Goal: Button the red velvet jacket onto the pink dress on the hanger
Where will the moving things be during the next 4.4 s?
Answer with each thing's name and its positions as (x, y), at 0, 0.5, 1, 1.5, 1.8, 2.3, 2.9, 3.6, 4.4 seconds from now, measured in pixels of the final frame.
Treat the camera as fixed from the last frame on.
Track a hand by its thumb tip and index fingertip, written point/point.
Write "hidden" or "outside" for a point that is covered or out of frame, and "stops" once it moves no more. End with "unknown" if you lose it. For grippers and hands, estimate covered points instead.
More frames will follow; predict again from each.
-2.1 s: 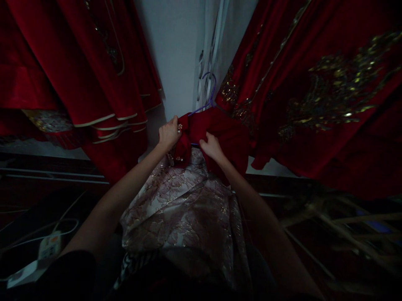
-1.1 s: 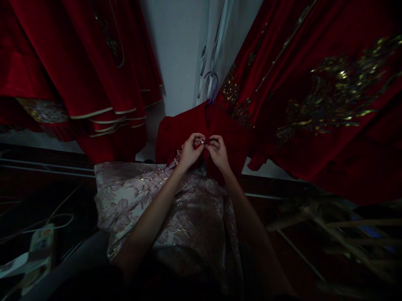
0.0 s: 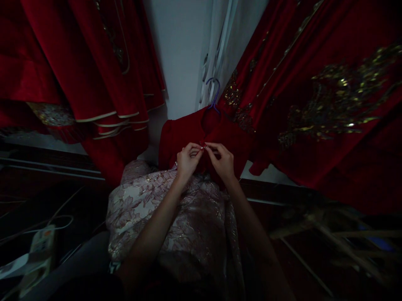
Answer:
left hand: (203, 150)/(201, 149) (206, 153)/(204, 151) (204, 153)/(205, 151) (206, 151)/(208, 150) (210, 149)/(211, 148) (194, 149)/(204, 148) (215, 167)/(214, 156) (215, 171)/(214, 174) (212, 170)/(212, 174)
right hand: (209, 149)/(205, 145) (209, 150)/(205, 144) (208, 151)/(206, 143) (210, 149)/(210, 139) (212, 145)/(212, 138) (203, 174)/(200, 167) (222, 160)/(228, 148) (219, 169)/(220, 161) (209, 174)/(217, 167)

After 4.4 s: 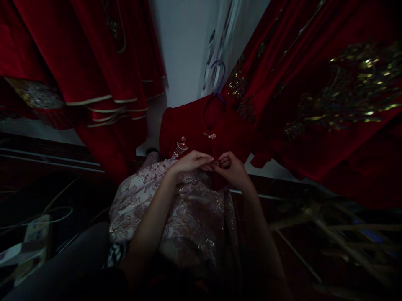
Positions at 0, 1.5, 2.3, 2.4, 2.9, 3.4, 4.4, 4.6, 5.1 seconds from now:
left hand: (215, 161)/(214, 166) (187, 143)/(186, 140) (189, 157)/(179, 151) (188, 157)/(178, 150) (184, 149)/(183, 149) (194, 160)/(196, 153) (199, 161)/(202, 159) (198, 161)/(201, 160) (199, 162)/(199, 163)
right hand: (211, 166)/(219, 159) (190, 142)/(188, 137) (210, 165)/(209, 164) (210, 165)/(209, 163) (202, 167)/(203, 163) (215, 157)/(215, 154) (219, 153)/(218, 150) (213, 157)/(214, 155) (204, 161)/(205, 156)

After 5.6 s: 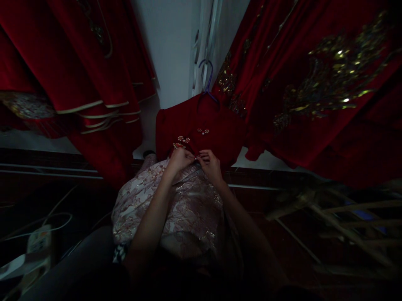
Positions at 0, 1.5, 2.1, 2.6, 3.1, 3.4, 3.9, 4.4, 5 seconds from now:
right hand: (199, 157)/(199, 153) (200, 159)/(200, 158) (198, 160)/(199, 158) (198, 161)/(199, 159) (195, 163)/(196, 160) (197, 162)/(196, 159) (196, 163)/(195, 160) (199, 160)/(198, 157) (196, 161)/(197, 157)

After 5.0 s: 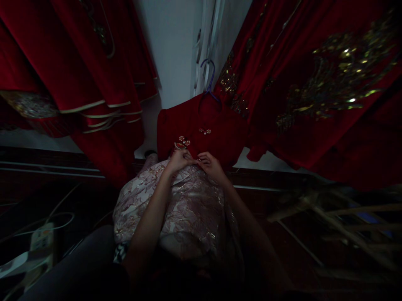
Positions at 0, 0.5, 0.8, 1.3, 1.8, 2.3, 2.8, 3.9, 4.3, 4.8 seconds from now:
red velvet jacket: (202, 129) (202, 130) (203, 130) (204, 130) (215, 135) (218, 138) (216, 138) (221, 136) (214, 133) (206, 113)
left hand: (199, 164)/(192, 160) (186, 142)/(189, 141) (186, 144)/(186, 144) (183, 141)/(186, 144) (208, 135)/(206, 130) (211, 127)/(211, 127) (207, 134)/(206, 132) (207, 132)/(211, 133) unknown
right hand: (197, 162)/(198, 157) (205, 166)/(203, 160) (202, 168)/(200, 163) (202, 170)/(200, 165) (221, 175)/(218, 172) (223, 162)/(220, 155) (227, 157)/(224, 153) (225, 154)/(222, 152) (207, 113)/(209, 113) (231, 116)/(227, 120)

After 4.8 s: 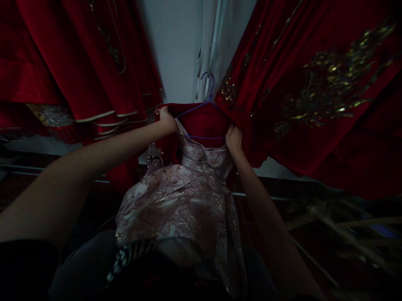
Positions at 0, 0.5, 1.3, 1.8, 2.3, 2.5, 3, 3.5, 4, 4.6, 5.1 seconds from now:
red velvet jacket: (204, 122) (204, 124) (165, 156) stops
right hand: (230, 124)/(227, 127) (234, 130)/(236, 131) (250, 130)/(247, 129) (233, 150)/(229, 150) (256, 150)/(252, 149) (254, 148)/(251, 147) (254, 139)/(249, 138) (236, 120)/(234, 120) (240, 118)/(239, 119) (239, 118)/(238, 120) (237, 119)/(235, 121)

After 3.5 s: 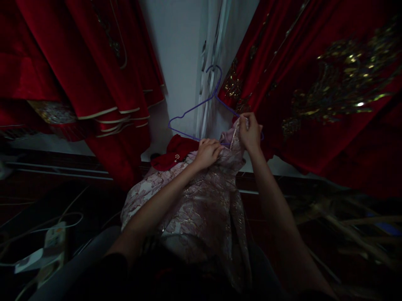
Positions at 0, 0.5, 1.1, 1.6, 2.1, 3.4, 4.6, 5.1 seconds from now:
red velvet jacket: (174, 153) (174, 153) (174, 153) (174, 153) (172, 149) (187, 132) (206, 126) (212, 128)
pink brocade dress: (192, 201) (192, 195) (195, 197) (199, 197) (202, 196) (190, 208) stops
left hand: (224, 147)/(222, 150) (162, 124)/(163, 132) (166, 117)/(166, 125) unknown
right hand: (243, 116)/(240, 117) (247, 114)/(245, 116) (246, 114)/(244, 116) (243, 116)/(241, 118) (242, 115)/(241, 118) (211, 135)/(212, 137) (263, 125)/(262, 120) (208, 134)/(207, 134)

